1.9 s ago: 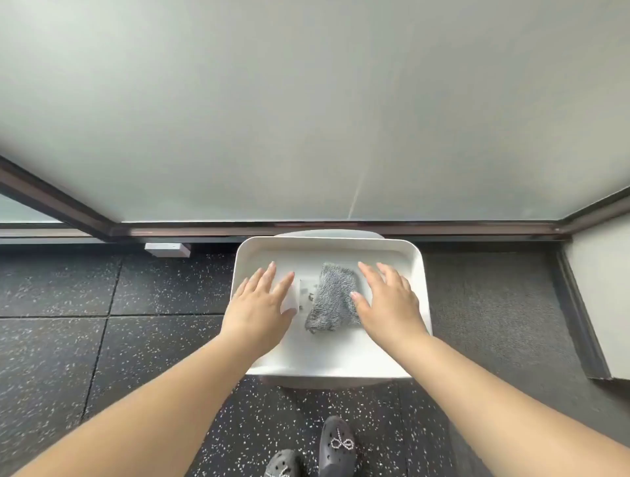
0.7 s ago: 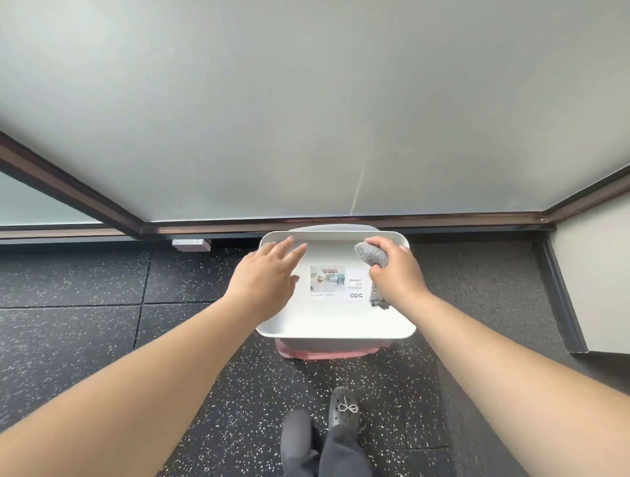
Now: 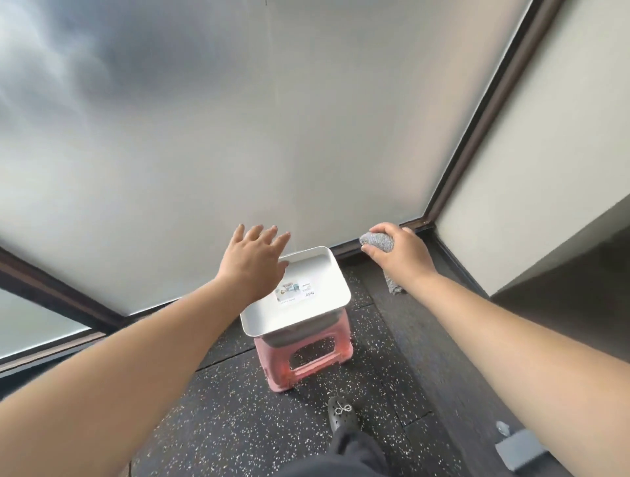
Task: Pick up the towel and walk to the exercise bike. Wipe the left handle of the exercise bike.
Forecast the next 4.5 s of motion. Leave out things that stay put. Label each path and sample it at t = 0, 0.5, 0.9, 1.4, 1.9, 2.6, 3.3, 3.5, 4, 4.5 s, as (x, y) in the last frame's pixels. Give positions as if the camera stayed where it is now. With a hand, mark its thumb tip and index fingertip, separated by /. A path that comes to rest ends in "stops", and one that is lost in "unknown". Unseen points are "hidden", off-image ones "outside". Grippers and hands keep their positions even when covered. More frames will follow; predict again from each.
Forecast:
small gray towel: (380, 246) outside outside outside hidden outside hidden hidden hidden hidden
left hand: (288, 257)/(288, 227) (456, 332)/(464, 285) outside outside outside outside outside outside outside outside
right hand: (364, 246)/(369, 234) (583, 361)/(595, 336) outside outside outside outside outside outside outside outside

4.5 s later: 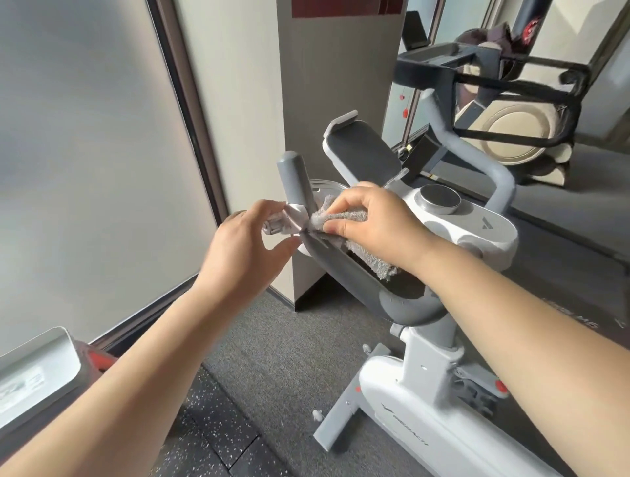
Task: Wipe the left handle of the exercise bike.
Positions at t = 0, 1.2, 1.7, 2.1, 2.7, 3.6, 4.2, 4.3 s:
small gray towel: (346, 234) (407, 282) (434, 293) (429, 305) (444, 286) (477, 251) (436, 228) (420, 221)
left hand: (297, 239)/(287, 207) (340, 287)/(342, 251) (376, 294)/(347, 253) (395, 298)/(356, 253) (418, 298)/(359, 256) (401, 290)/(358, 257) (401, 281)/(356, 255) (396, 279)/(358, 254)
right hand: (319, 230)/(322, 222) (383, 299)/(392, 290) (418, 317)/(423, 301) (422, 323)/(418, 308) (442, 303)/(428, 292) (478, 254)/(467, 248) (424, 250)/(416, 223) (406, 228)/(402, 210)

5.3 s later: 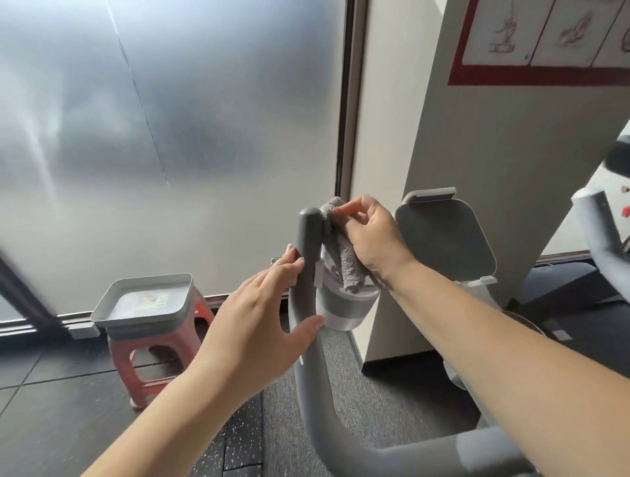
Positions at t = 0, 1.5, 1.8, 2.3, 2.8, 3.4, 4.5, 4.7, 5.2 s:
small gray towel: (342, 246) (358, 374) (332, 341) (348, 350) (384, 422) (414, 442) (433, 419) (418, 396) (357, 352)
left hand: (322, 322)/(309, 260) (316, 365)/(303, 295) (318, 363)/(306, 294) (324, 374)/(310, 301) (324, 397)/(314, 322) (326, 405)/(317, 334) (336, 397)/(331, 337) (383, 388)/(360, 330) (343, 311)/(346, 293)
right hand: (329, 213)/(338, 213) (318, 328)/(327, 326) (318, 283)/(325, 293) (320, 310)/(329, 312) (338, 398)/(345, 394) (380, 440)/(372, 431) (393, 373)/(370, 379) (401, 364)/(372, 333) (359, 347)/(361, 285)

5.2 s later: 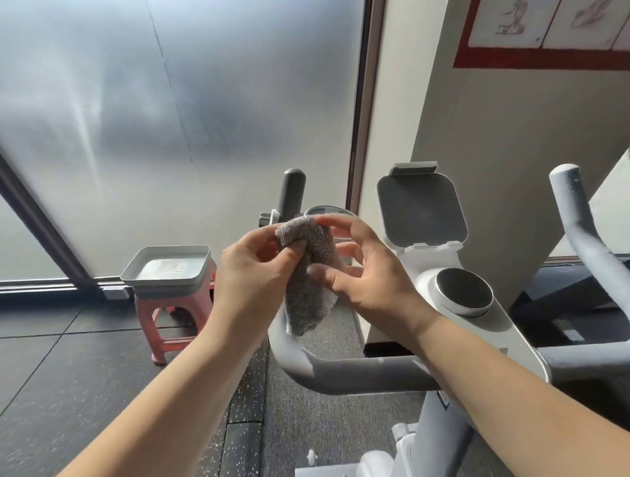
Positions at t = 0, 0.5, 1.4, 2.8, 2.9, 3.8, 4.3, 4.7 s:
small gray towel: (307, 273) (250, 175) (274, 178) (257, 302) (258, 295) (271, 352) (286, 394) (296, 412)
left hand: (300, 242)/(303, 228) (247, 157)/(244, 141) (281, 172)/(286, 158) (269, 281)/(263, 287) (261, 266)/(266, 267) (257, 320)/(266, 320) (287, 371)/(271, 343) (305, 398)/(286, 366)
right hand: (308, 268)/(314, 220) (286, 204)/(300, 168) (277, 202)/(290, 166) (284, 216)/(299, 168) (284, 217)/(299, 166) (309, 260)/(290, 210) (340, 295)/(315, 263) (384, 335)/(354, 314)

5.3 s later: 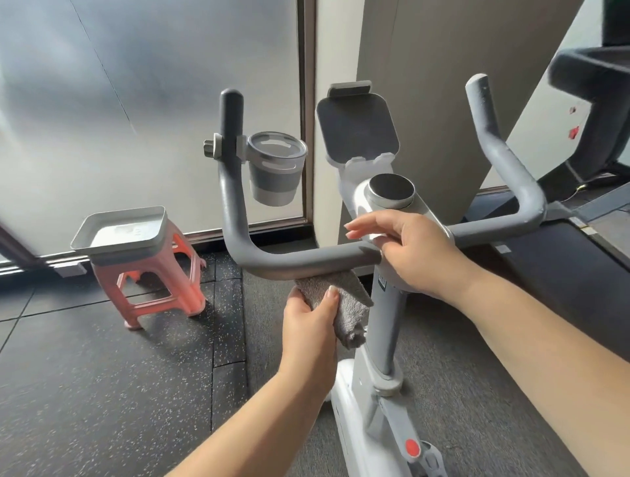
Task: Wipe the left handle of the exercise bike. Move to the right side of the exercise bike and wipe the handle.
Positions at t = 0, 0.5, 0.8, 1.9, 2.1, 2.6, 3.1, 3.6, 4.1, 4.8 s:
small gray towel: (341, 303) (351, 298) (278, 302) (174, 388) (114, 425) outside outside outside hidden hidden
left hand: (333, 289)/(328, 286) (346, 280)/(348, 269) (273, 284)/(278, 268) (174, 378)/(174, 363) (119, 418)/(121, 417) outside/(95, 470) outside outside unknown
right hand: (378, 237)/(345, 228) (386, 241)/(347, 230) (373, 249)/(341, 237) (175, 371)/(172, 339) (113, 404)/(131, 364) outside/(156, 441) outside outside unknown

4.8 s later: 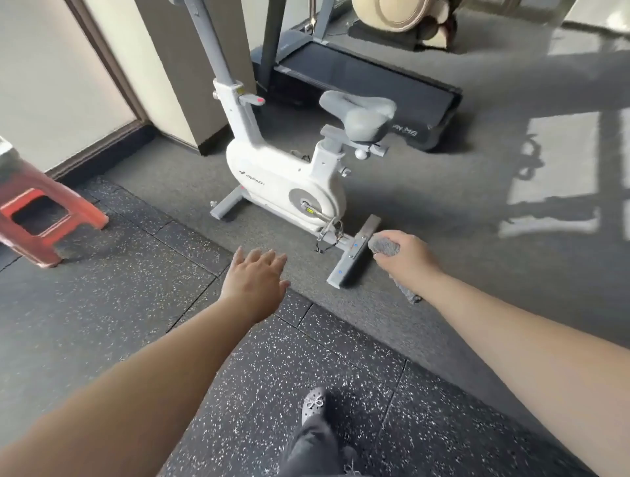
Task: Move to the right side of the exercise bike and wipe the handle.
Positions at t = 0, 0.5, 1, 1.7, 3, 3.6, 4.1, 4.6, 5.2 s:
small gray towel: (388, 250) (488, 254) (554, 233) (567, 162) (479, 44) (414, 11) (355, 1) outside outside
left hand: (292, 276)/(286, 245) (393, 254)/(396, 226) (459, 223)/(461, 201) (492, 172)/(490, 154) (436, 66)/(426, 55) (380, 36)/(369, 26) (334, 24)/(321, 16) (303, 2)/outside outside
right hand: (376, 255)/(371, 238) (477, 257)/(478, 239) (542, 233)/(544, 217) (560, 164)/(557, 153) (473, 46)/(470, 44) (411, 13)/(406, 12) (352, 3)/(347, 2) outside outside

